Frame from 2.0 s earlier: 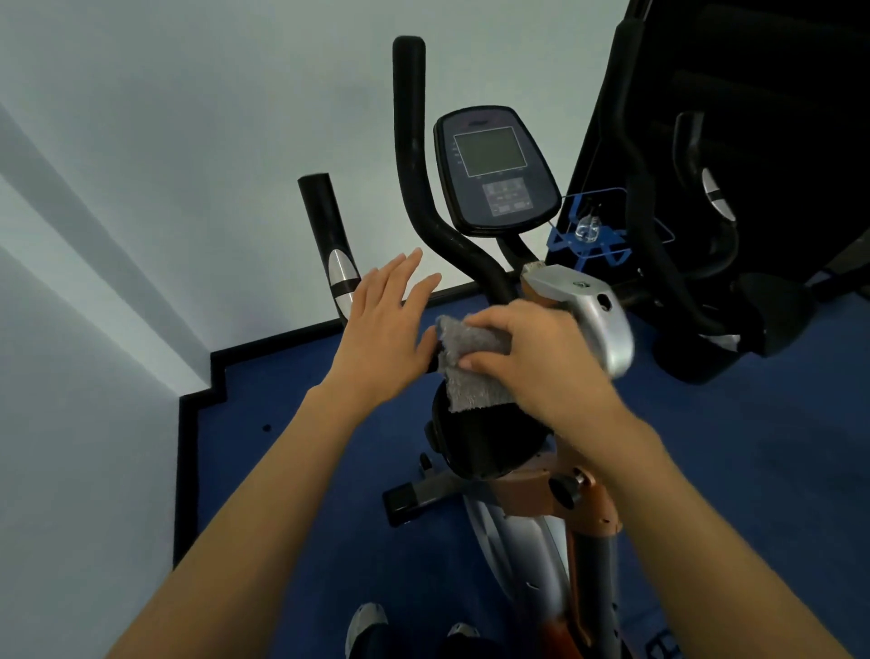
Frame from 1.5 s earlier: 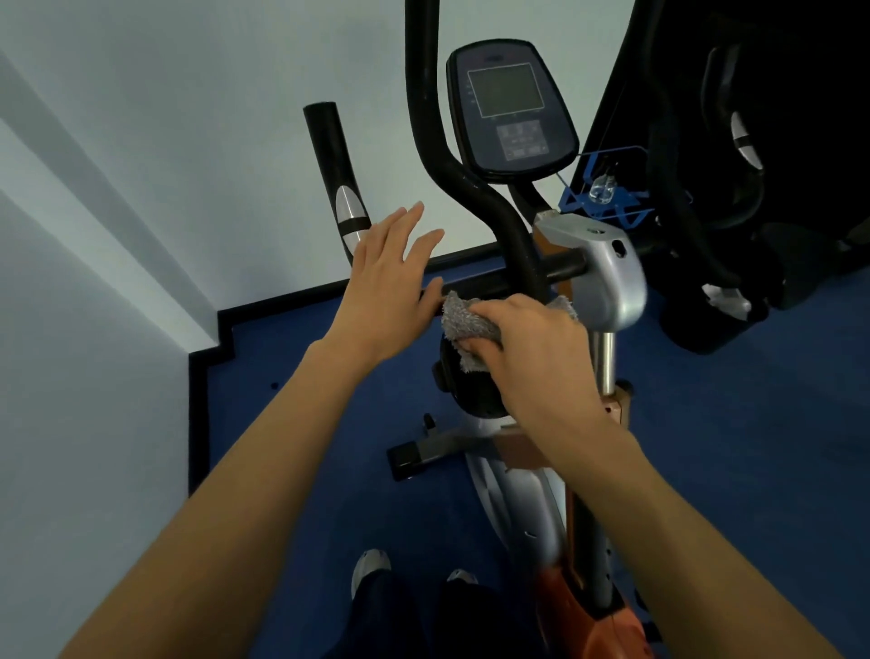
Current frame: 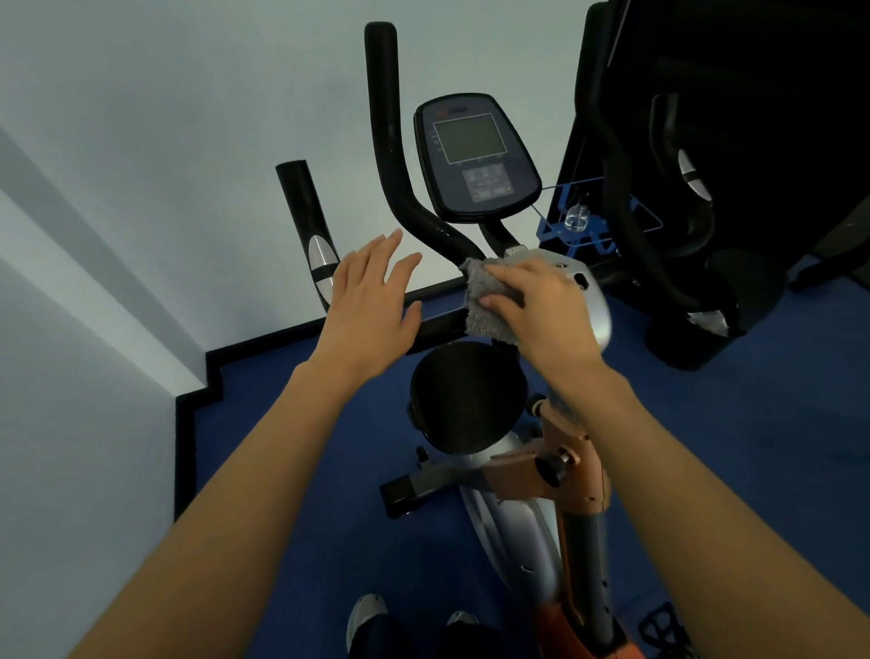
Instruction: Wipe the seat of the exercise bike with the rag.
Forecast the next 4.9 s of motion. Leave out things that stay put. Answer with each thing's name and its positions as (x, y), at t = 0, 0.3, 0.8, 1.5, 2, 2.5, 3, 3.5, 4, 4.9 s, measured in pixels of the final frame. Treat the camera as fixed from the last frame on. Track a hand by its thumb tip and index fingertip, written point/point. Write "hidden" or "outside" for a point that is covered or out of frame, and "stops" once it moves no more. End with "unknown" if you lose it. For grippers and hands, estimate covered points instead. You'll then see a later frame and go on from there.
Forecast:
gray cleaning rag: (489, 299) (483, 296) (465, 253) (414, 215) (403, 179) (389, 185) (385, 166) (382, 151) (357, 20) (416, 176)
left hand: (413, 302)/(411, 253) (393, 295)/(387, 249) (384, 286)/(379, 241) (363, 262)/(351, 214) (332, 194)/(322, 149) (342, 186)/(338, 164) (343, 187)/(337, 163) (342, 188)/(337, 163) (344, 192)/(336, 170) (360, 242)/(340, 181)
right hand: (484, 293)/(486, 263) (487, 293)/(481, 261) (466, 235)/(464, 208) (408, 191)/(410, 173) (398, 149)/(405, 122) (388, 161)/(385, 144) (391, 141)/(386, 123) (395, 130)/(386, 111) outside (412, 138)/(416, 120)

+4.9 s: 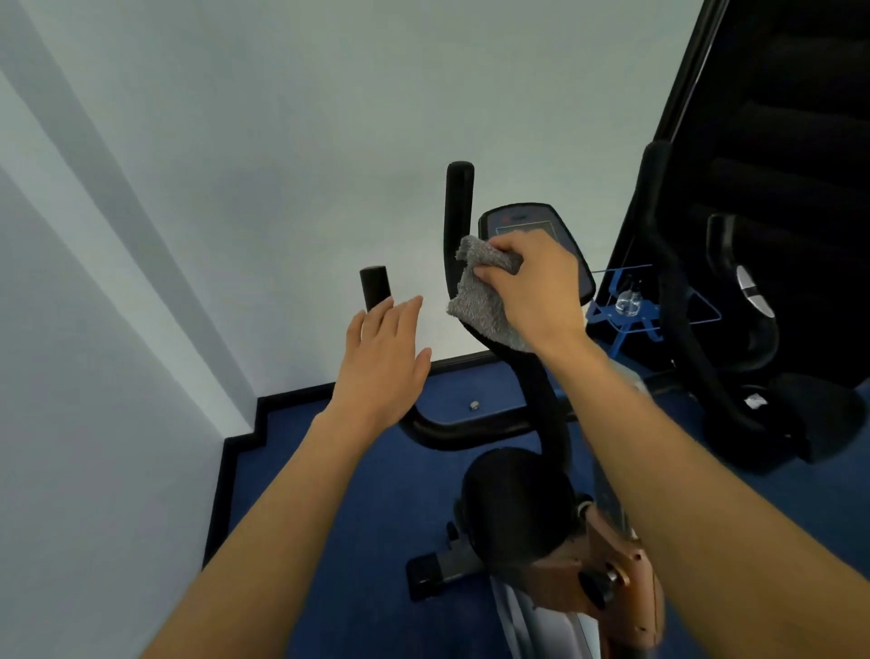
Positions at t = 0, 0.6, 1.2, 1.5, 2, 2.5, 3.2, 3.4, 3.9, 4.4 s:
gray cleaning rag: (481, 292) (646, 520) outside hidden hidden hidden outside outside outside hidden
left hand: (425, 342)/(413, 289) (527, 508)/(532, 427) outside unknown
right hand: (481, 262)/(485, 246) (656, 480)/(673, 450) outside unknown

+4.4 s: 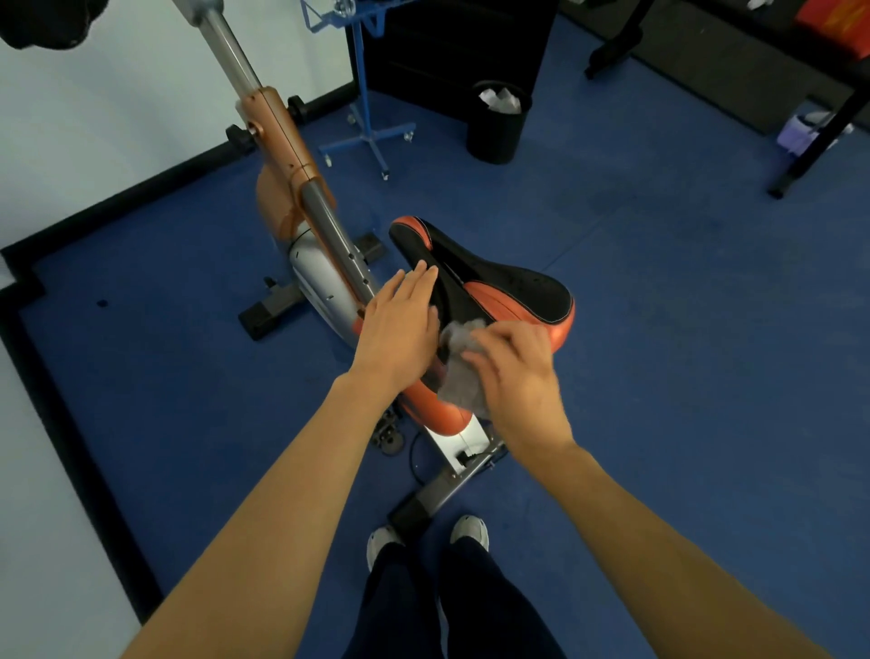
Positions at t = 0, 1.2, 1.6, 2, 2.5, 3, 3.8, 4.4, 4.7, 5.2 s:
gray cleaning rag: (464, 365) (532, 313) (527, 279) (497, 264) (453, 260) (441, 255) (410, 284) (391, 228) (386, 230) (404, 182)
left hand: (430, 301)/(429, 257) (478, 318)/(447, 272) (483, 317)/(449, 272) (475, 302)/(422, 257) (481, 296)/(421, 265) (480, 298)/(419, 267) (480, 300)/(416, 278) (474, 289)/(409, 251) (469, 285)/(403, 252) (399, 235)/(346, 193)
right hand: (471, 350)/(470, 334) (538, 279)/(537, 269) (531, 252)/(530, 266) (491, 236)/(482, 222) (447, 249)/(444, 231) (437, 237)/(433, 223) (401, 280)/(396, 276) (377, 218)/(383, 225) (368, 216)/(383, 223) (386, 148)/(388, 138)

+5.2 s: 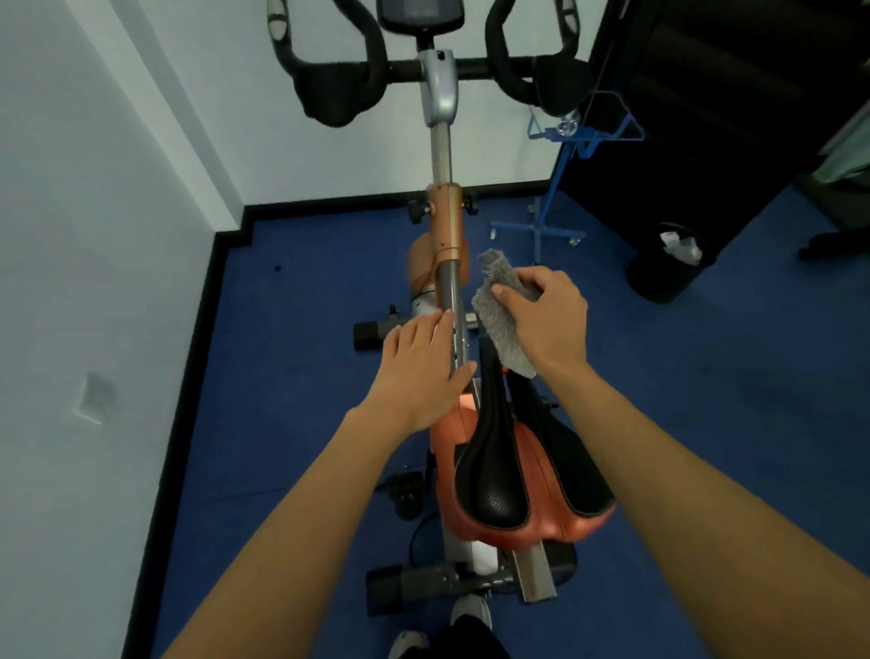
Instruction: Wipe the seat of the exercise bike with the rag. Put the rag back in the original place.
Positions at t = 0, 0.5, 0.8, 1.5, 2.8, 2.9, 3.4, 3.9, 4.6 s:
gray cleaning rag: (500, 314) (661, 344) (825, 361) outside (667, 43) (653, 53) (613, 109) (581, 128) (583, 127)
left hand: (472, 355)/(450, 300) (601, 343)/(590, 253) (730, 337)/(727, 248) outside (634, 62)/(618, 37) (621, 72)/(606, 51) (582, 122)/(574, 107) (574, 120)/(558, 125) (570, 130)/(554, 131)
right hand: (497, 282)/(505, 274) (674, 295)/(683, 285) (856, 313)/(863, 302) outside (663, 28)/(662, 28) (650, 40)/(650, 40) (609, 102)/(608, 102) (580, 130)/(578, 122) (586, 135)/(587, 134)

